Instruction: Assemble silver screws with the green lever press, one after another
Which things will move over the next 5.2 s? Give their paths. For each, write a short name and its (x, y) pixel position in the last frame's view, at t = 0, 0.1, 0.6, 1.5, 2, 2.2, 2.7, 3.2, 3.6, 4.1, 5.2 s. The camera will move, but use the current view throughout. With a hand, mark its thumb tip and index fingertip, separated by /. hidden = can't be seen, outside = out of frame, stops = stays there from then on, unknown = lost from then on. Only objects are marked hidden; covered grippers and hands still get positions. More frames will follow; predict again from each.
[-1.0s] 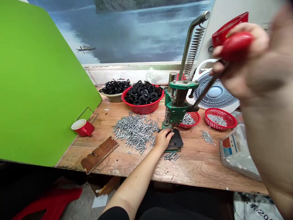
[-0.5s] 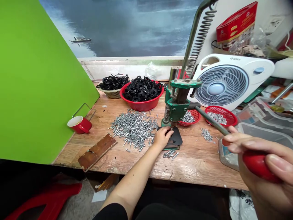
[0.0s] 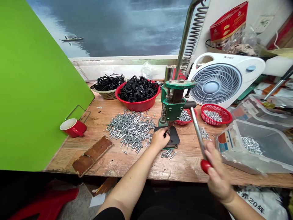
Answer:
press lever with red knob: (199, 137) (196, 135) (193, 131) (229, 133) (201, 62) stops
silver screw: (167, 132) (166, 131) (167, 132) (166, 133) (166, 132) (166, 133) (170, 151) hidden hidden hidden hidden
long silver screw: hidden hidden hidden hidden hidden hidden hidden (151, 131) (154, 138) (158, 136) (165, 128)
left hand: (167, 134)/(169, 128) (167, 134)/(169, 128) (167, 134)/(169, 128) (166, 137)/(168, 128) (168, 137)/(168, 129) (167, 136)/(169, 129) (153, 135)/(154, 132) (151, 133)/(150, 131) (157, 140)/(156, 135) (158, 135)/(160, 134) (166, 127)/(168, 125)
right hand: (214, 170)/(209, 152) (205, 166)/(202, 148) (188, 138)/(187, 134) outside/(248, 144) (190, 119)/(187, 117) (168, 130)/(166, 132) (172, 147)/(171, 147) (178, 118)/(179, 117) (179, 117)/(180, 117) (168, 133)/(166, 132) (168, 135)/(166, 127)

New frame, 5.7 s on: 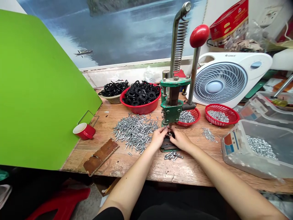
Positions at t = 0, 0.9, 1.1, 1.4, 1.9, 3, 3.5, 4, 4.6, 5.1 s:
long silver screw: (168, 130) (163, 140) stops
short silver sleeve: hidden hidden hidden hidden hidden hidden hidden hidden (179, 144) (175, 150)
left hand: (168, 129)/(170, 127) (164, 142)/(165, 138) (159, 147)/(161, 143) (158, 153)/(161, 150) (158, 152)/(161, 150) (159, 152)/(161, 150) (159, 152)/(161, 150) (159, 151)/(161, 149) (166, 155)/(168, 149) (174, 152)/(175, 150)
right hand: (171, 137)/(168, 128) (175, 135)/(173, 130) (187, 123)/(184, 121) (187, 112)/(186, 110) (189, 108)/(187, 107) (183, 111)/(183, 109) (184, 115)/(183, 111) unknown

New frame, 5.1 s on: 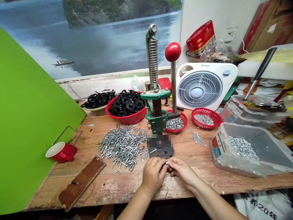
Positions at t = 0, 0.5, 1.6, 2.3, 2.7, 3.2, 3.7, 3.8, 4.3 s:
press lever with red knob: (174, 78) (174, 78) (192, 128) (181, 134) (180, 133) (179, 133) (195, 117) (185, 88) (176, 77)
long silver screw: (153, 151) (157, 153) (161, 142) hidden hidden hidden (154, 150) (153, 145) (157, 146)
left hand: (166, 166)/(167, 162) (158, 156)/(160, 154) (161, 145)/(161, 142) (160, 145)/(160, 142) (160, 144)/(160, 142) (160, 145)/(160, 142) (151, 142)/(154, 142) (151, 143)/(154, 143) (154, 147)/(158, 149)
right hand: (168, 162)/(169, 165) (174, 157)/(171, 160) (226, 146)/(188, 142) (168, 163)/(171, 163) (168, 163)/(171, 163) (167, 163)/(170, 163) (261, 82)/(209, 75) (213, 61)/(187, 58) (177, 142)/(175, 138)

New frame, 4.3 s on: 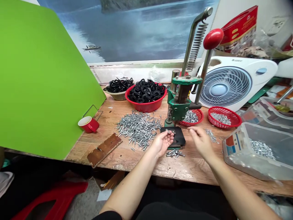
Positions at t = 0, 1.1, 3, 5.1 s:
press lever with red knob: (205, 67) (205, 67) hidden (218, 124)
left hand: (168, 132)/(172, 134) (172, 127)/(173, 126) (174, 130)/(174, 127) (172, 135)/(175, 130)
right hand: (192, 130)/(190, 126) (191, 149)/(188, 146) unknown

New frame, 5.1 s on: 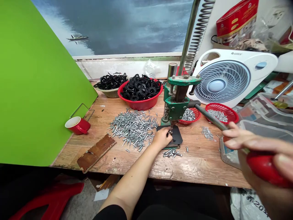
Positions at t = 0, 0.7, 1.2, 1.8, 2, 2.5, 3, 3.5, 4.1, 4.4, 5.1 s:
press lever with red knob: (222, 127) (201, 132) (204, 133) (203, 133) (204, 134) (199, 132) (188, 121) (235, 88) (207, 59) stops
long silver screw: (169, 131) (169, 130) (169, 132) (168, 132) (169, 131) (169, 131) (168, 130) (168, 132) (168, 131) (174, 137) (184, 155)
left hand: (169, 135)/(172, 129) (168, 134)/(173, 129) (169, 134)/(172, 129) (168, 133)/(171, 128) (168, 134)/(172, 128) (169, 133)/(172, 129) (168, 134)/(171, 128) (170, 136)/(170, 127) (170, 138)/(170, 128) (170, 138)/(171, 128) (154, 133)/(152, 133)
right hand: (265, 161)/(241, 152) (193, 143)/(194, 142) (196, 144)/(194, 141) (197, 144)/(194, 141) (198, 144)/(195, 141) (194, 142)/(193, 141) (182, 129)/(181, 126) outside/(276, 45) (170, 131)/(168, 129) (175, 133)/(172, 136) (188, 150)/(188, 149)

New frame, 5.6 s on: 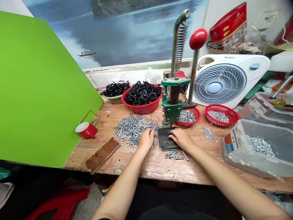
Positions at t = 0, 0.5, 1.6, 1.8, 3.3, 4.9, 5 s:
press lever with red knob: (195, 66) (195, 66) (195, 66) (195, 66) (204, 75) hidden hidden
silver screw: (153, 131) (161, 134) (169, 129) (169, 129) stops
left hand: (154, 131)/(154, 131) (162, 134)/(163, 133) (170, 129)/(170, 126) (170, 130)/(170, 127) (172, 137)/(172, 128) stops
right hand: (170, 136)/(170, 133) (170, 136)/(169, 130) (172, 136)/(170, 126) (172, 135)/(170, 126) (233, 23)/(219, 37) unknown

